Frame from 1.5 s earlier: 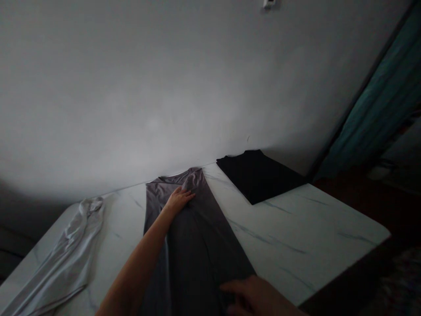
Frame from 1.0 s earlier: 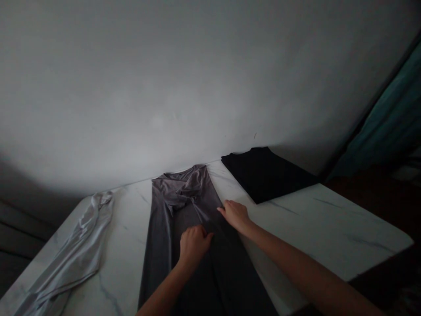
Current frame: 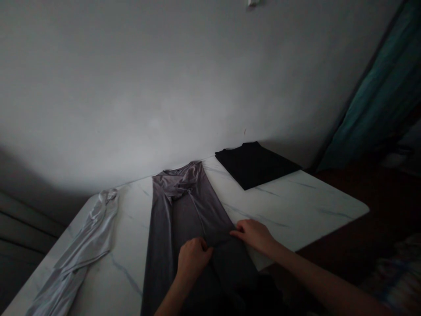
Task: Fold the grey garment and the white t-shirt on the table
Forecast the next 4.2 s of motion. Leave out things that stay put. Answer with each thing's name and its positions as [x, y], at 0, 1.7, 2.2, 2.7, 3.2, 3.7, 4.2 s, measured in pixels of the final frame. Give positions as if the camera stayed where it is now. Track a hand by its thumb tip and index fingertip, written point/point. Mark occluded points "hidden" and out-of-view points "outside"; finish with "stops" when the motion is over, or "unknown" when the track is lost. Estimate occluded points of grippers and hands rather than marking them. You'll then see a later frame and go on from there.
grey long-sleeved shirt: [194, 237] [195, 236] [195, 236] [195, 236] [194, 228] [191, 230] [191, 231]

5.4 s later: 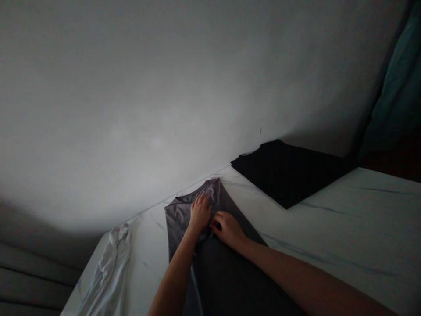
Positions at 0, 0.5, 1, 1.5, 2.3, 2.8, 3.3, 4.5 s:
grey long-sleeved shirt: [222, 272] [223, 270] [221, 257] [220, 260] [226, 265] [224, 254] [221, 252] [219, 248]
left hand: [208, 208]/[210, 197] [214, 213]/[212, 201] [219, 221]/[217, 208] [218, 227]/[223, 219] [218, 228]/[222, 226] [220, 231]/[225, 213] [221, 232]/[225, 213] [201, 201]/[197, 202]
right hand: [212, 225]/[211, 227] [216, 214]/[213, 213] [214, 192]/[208, 188] [208, 196]/[207, 188] [208, 201]/[208, 191] [210, 189]/[207, 188] [208, 184]/[206, 183] [212, 190]/[211, 184]

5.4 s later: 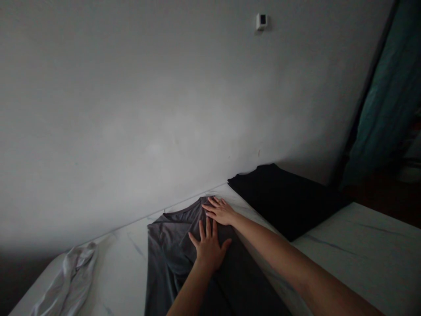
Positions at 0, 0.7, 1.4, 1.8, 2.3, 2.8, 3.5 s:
grey long-sleeved shirt: [210, 285] [214, 313] outside outside outside outside outside
left hand: [228, 238]/[215, 220] [228, 257]/[215, 236] outside outside outside outside outside
right hand: [206, 214]/[202, 205] [206, 230]/[206, 218] outside outside outside outside [180, 288]/[176, 295]

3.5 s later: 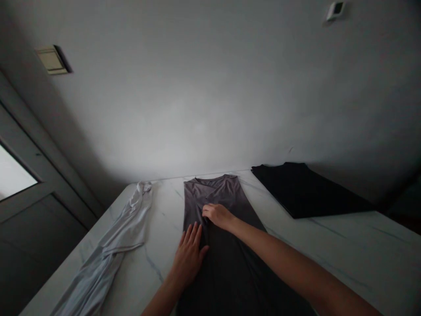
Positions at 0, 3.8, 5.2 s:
grey long-sleeved shirt: [227, 259] [219, 212] [216, 207]
left hand: [206, 247]/[202, 227] [194, 187]/[191, 189] [190, 178]/[183, 179]
right hand: [206, 215]/[202, 218] [232, 187]/[236, 188] [229, 177]/[235, 177]

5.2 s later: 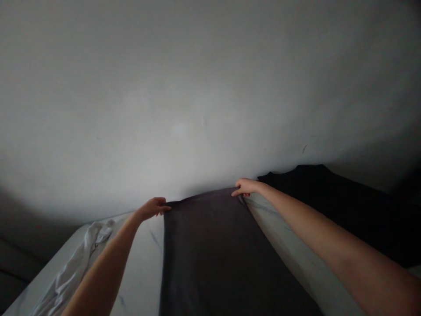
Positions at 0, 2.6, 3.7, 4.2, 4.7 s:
grey long-sleeved shirt: [217, 255] [220, 261] outside outside outside
left hand: [173, 210]/[162, 210] [169, 294]/[157, 289] outside [167, 264]/[161, 256] [184, 262]/[173, 262]
right hand: [230, 198]/[238, 196] [272, 266]/[300, 278] outside [261, 232]/[266, 236] [252, 232]/[257, 227]

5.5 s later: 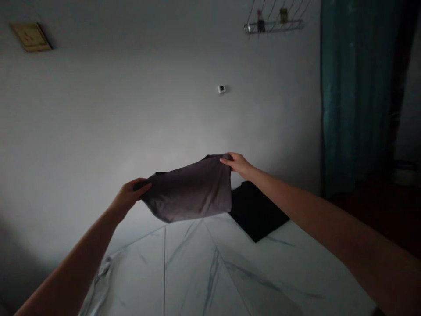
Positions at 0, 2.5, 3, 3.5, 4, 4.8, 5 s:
grey long-sleeved shirt: [191, 190] [256, 206] [256, 208] [257, 209] [256, 207] [256, 214] [256, 216]
right hand: [218, 161]/[221, 161] [284, 195]/[286, 196] [274, 197]/[273, 193] [239, 218]/[240, 217] [236, 216]/[239, 218] [246, 189]/[245, 184] [246, 188]/[246, 183]

